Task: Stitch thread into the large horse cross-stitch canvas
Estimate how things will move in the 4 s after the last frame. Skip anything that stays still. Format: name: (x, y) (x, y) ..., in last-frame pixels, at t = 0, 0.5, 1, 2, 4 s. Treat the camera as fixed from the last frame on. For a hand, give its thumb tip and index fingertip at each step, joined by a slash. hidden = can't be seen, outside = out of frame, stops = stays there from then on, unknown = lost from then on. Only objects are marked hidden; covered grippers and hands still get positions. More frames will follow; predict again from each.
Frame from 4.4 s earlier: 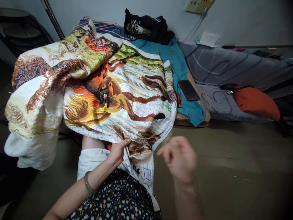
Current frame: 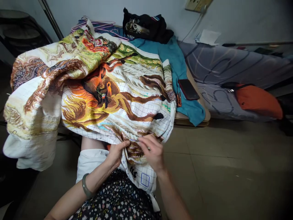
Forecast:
needle with pale yellow thread: (136, 142) (131, 142) (132, 142) (133, 142) (172, 168)
right hand: (144, 142)/(141, 141) (136, 141)/(132, 141) unknown

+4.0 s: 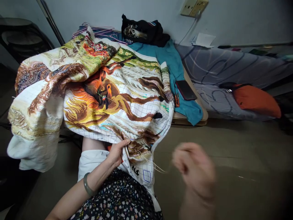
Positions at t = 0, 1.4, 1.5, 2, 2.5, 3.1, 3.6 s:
needle with pale yellow thread: (169, 165) (133, 141) (132, 141) (131, 143) (177, 152) (132, 141) (132, 140)
right hand: (170, 149)/(165, 146) (137, 141)/(133, 141) (136, 141)/(133, 141) (137, 142)/(133, 143) (180, 149)/(174, 148) (136, 143)/(132, 141) (136, 141)/(132, 141)

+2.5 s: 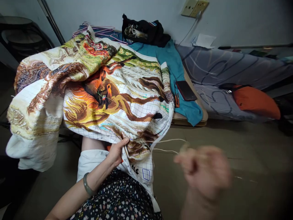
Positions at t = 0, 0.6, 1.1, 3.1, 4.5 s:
needle with pale yellow thread: (177, 152) (132, 140) (132, 140) hidden (133, 139)
right hand: (180, 150)/(174, 149) (136, 143)/(132, 141) (136, 141)/(132, 141) unknown

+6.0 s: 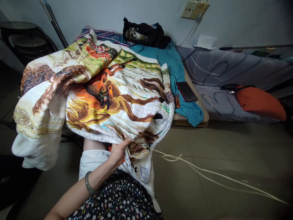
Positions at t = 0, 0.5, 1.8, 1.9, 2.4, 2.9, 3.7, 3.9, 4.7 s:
needle with pale yellow thread: hidden (152, 138) (133, 141) (133, 141) (133, 142) (133, 141) hidden hidden (133, 142)
left hand: (132, 139)/(127, 130) (131, 140)/(129, 133) (131, 140)/(129, 133) (131, 141)/(130, 133) (131, 140)/(130, 135) (132, 140)/(131, 138) (131, 140)/(130, 136) (131, 140)/(131, 138) (131, 140)/(131, 139)

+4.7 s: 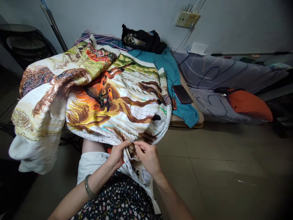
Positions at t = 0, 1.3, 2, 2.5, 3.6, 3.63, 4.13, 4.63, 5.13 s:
needle with pale yellow thread: (133, 143) (131, 144) (132, 144) (132, 142) (132, 141) (132, 141) (144, 152) (161, 167) (132, 141)
left hand: (131, 141)/(131, 140) (131, 139)/(130, 139) (131, 140)/(131, 140) (131, 140)/(131, 139) (131, 140)/(130, 137) (131, 140)/(130, 137) (131, 140)/(131, 139) (129, 139)/(129, 137) (130, 140)/(128, 133)

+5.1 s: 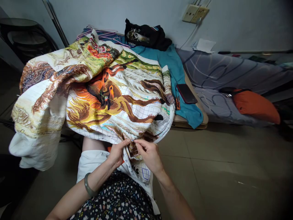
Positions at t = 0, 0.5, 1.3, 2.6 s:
needle with pale yellow thread: (133, 141) (133, 141) (133, 139) (181, 153)
right hand: (138, 144)/(133, 141) (137, 141)/(133, 143) (137, 138)/(134, 140) (177, 142)/(174, 141)

